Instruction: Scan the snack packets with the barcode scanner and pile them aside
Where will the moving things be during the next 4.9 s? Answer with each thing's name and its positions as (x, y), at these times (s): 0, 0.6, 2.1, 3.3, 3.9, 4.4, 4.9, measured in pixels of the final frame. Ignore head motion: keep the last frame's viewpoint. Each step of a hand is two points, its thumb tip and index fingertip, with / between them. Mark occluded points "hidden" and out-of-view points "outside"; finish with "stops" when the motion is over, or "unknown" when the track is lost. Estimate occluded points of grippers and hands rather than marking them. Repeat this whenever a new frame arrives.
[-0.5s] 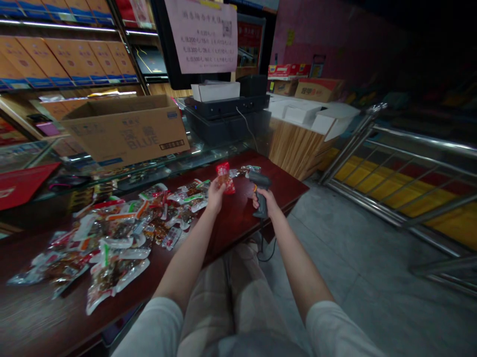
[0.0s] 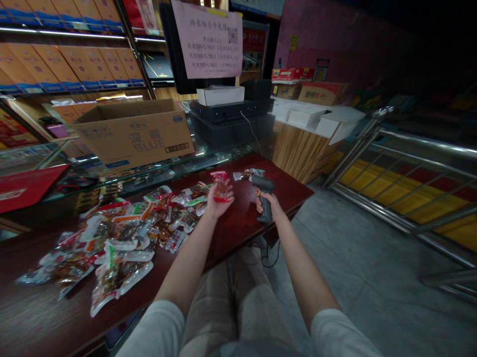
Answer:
small red snack packet: (221, 186) (218, 182) (182, 200) stops
clear packet of brown snack: (241, 176) (241, 176) (241, 176) (226, 180) (223, 179) (226, 177) (226, 186)
left hand: (217, 181)/(231, 181) (215, 180)/(222, 177) (234, 184)/(234, 180) (229, 185)/(221, 185) (225, 187)/(218, 184) (219, 186)/(220, 181) (216, 188)/(213, 188)

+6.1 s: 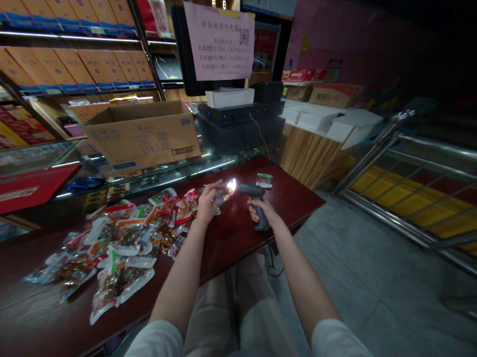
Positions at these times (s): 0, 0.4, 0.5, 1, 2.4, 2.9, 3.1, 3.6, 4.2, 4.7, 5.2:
dark gray barcode scanner: (256, 202) (259, 201) (262, 200) (286, 197) (281, 199) (257, 207) (256, 208) (257, 208) stops
clear packet of brown snack: (224, 191) (214, 188) (202, 189) (204, 194) (204, 194) (204, 194) (204, 194) hidden hidden hidden hidden
small green-topped snack packet: (264, 180) (264, 180) (264, 180) (264, 180) (250, 176) (226, 193) (225, 195) (215, 195) (204, 197) (211, 199) (211, 199)
left hand: (219, 195)/(220, 202) (207, 196)/(212, 197) (198, 197)/(205, 195) (188, 216)/(192, 207) (253, 184)/(249, 178) (225, 201)/(225, 195) (224, 204)/(225, 198) (215, 202)/(211, 190) (204, 203)/(204, 193) (206, 206)/(187, 194) (224, 213)/(220, 200)
right hand: (251, 202)/(249, 202) (254, 201)/(250, 200) (258, 199)/(254, 199) (283, 194)/(280, 196) (279, 196)/(276, 197) (253, 205)/(248, 204) (252, 206)/(248, 208) (253, 206)/(250, 205) (255, 207)/(255, 209) stops

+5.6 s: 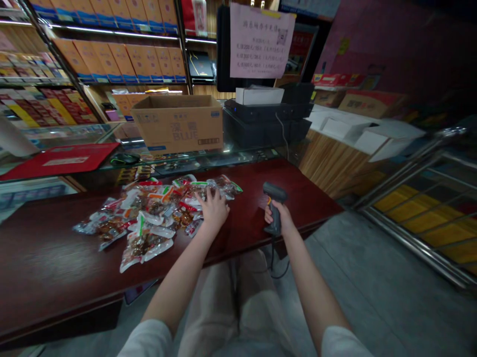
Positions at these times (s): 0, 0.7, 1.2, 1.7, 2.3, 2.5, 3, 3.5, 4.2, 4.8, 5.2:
dark gray barcode scanner: (274, 204) (263, 199) (245, 200) (206, 201) (202, 191) (206, 195) (215, 198) (216, 199) (190, 193) (196, 192) (204, 194)
small green-topped snack packet: (231, 186) (231, 186) (230, 191) (230, 195) (246, 179) (254, 177) (249, 179) (260, 179) (273, 180) stops
small orange-topped snack packet: hidden hidden hidden hidden hidden hidden hidden hidden (214, 180) (217, 179) (241, 170)
left hand: (228, 206)/(226, 197) (236, 207)/(231, 196) (247, 224)/(245, 206) (213, 210)/(211, 210) (199, 188)/(208, 199) (206, 192)/(211, 204) (215, 198)/(217, 206) (219, 199)/(219, 205) (190, 187)/(197, 202) (195, 186)/(201, 199) (203, 190)/(208, 200)
right hand: (272, 201)/(270, 203) (268, 203)/(263, 201) (242, 213)/(249, 202) (240, 196)/(242, 190) (243, 184)/(251, 178) (251, 181)/(258, 176) (250, 183)/(255, 177) unknown

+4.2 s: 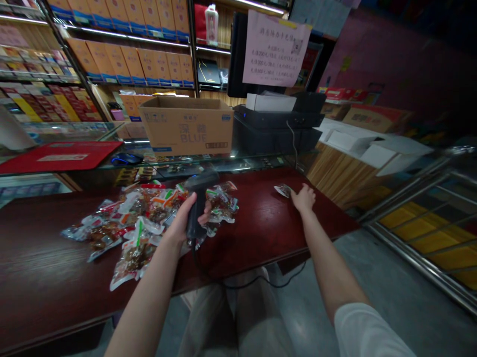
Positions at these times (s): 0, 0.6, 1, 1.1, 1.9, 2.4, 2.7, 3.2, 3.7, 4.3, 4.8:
dark gray barcode scanner: (198, 200) (204, 200) (213, 203) (218, 203) (237, 201) (230, 200) (202, 203) (198, 206) (219, 199) (239, 207) (232, 204)
clear packet of brown snack: hidden hidden hidden hidden hidden hidden (224, 203) (223, 200) (272, 181) (268, 185) (274, 187)
small orange-topped snack packet: (226, 187) (228, 186) (258, 178) (268, 180) (264, 186) (280, 185) (276, 189) stops
left hand: (199, 194)/(205, 212) (204, 193)/(208, 207) (213, 198)/(216, 209) (219, 198)/(222, 211) (240, 195)/(244, 204) (232, 195)/(236, 201) (201, 195)/(211, 210) (194, 195)/(206, 214) (219, 191)/(227, 211) (241, 199)/(245, 223) (238, 204)/(238, 211)
right hand: (292, 190)/(299, 184) (224, 191)/(234, 187) (254, 182)/(258, 177) (263, 183)/(268, 178) (261, 188)/(264, 186) (280, 187)/(289, 179) (276, 187)/(280, 180) (229, 203)/(235, 196) (268, 187)/(277, 182) (264, 191)/(272, 186) (271, 191)/(279, 182)

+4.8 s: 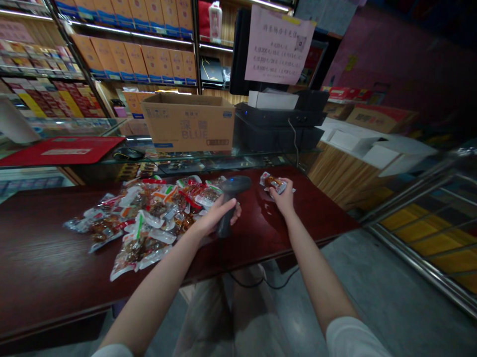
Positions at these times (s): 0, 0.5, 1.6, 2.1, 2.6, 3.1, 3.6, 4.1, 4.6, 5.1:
dark gray barcode scanner: (231, 199) (182, 188) (193, 194) (233, 188) (240, 198) (238, 199) (224, 192) stops
clear packet of brown snack: (274, 183) (276, 186) (292, 181) stops
larger green-topped snack packet: (214, 188) (214, 188) (235, 189) (269, 174) (264, 179) (266, 180) (273, 186) (286, 179) stops
left hand: (237, 199)/(237, 206) (187, 188)/(184, 178) (196, 193)/(194, 191) (240, 185)/(241, 189) (249, 196)/(247, 201) (246, 194)/(245, 201) (229, 184)/(234, 193) stops
right hand: (271, 188)/(280, 180) (280, 189)/(285, 186) (232, 199)/(240, 180) (267, 178)/(272, 175) (261, 184)/(266, 181) (265, 184)/(270, 178) (270, 186)/(281, 178) (282, 181)/(295, 174) (238, 211)/(243, 195) (233, 201)/(240, 189)

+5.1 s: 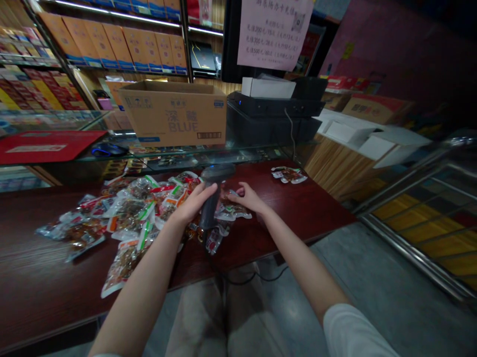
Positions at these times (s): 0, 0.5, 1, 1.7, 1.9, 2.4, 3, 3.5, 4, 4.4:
dark gray barcode scanner: (212, 190) (216, 192) (215, 195) (203, 192) (203, 194) (210, 194) (209, 191) (210, 190) (225, 199) (226, 200)
long clear packet of brown snack: (232, 194) (248, 183) (248, 185) (236, 187) (234, 190) (243, 184) (244, 181) (246, 175) (248, 180) (247, 181)
left hand: (219, 185)/(226, 191) (223, 188)/(224, 197) (221, 187)/(221, 197) (212, 182)/(211, 194) (211, 183)/(212, 193) (218, 188)/(215, 195) (217, 186)/(215, 197) (217, 185)/(217, 197) (232, 195)/(230, 205) (234, 194)/(231, 206)
right hand: (227, 198)/(234, 185) (243, 188)/(250, 181) (250, 188)/(253, 191) (240, 198)/(244, 195) (244, 190)/(247, 189) (250, 181)/(253, 179) (253, 185)/(255, 182) (255, 184)/(254, 178) (254, 190)/(254, 184) (254, 190)/(253, 184)

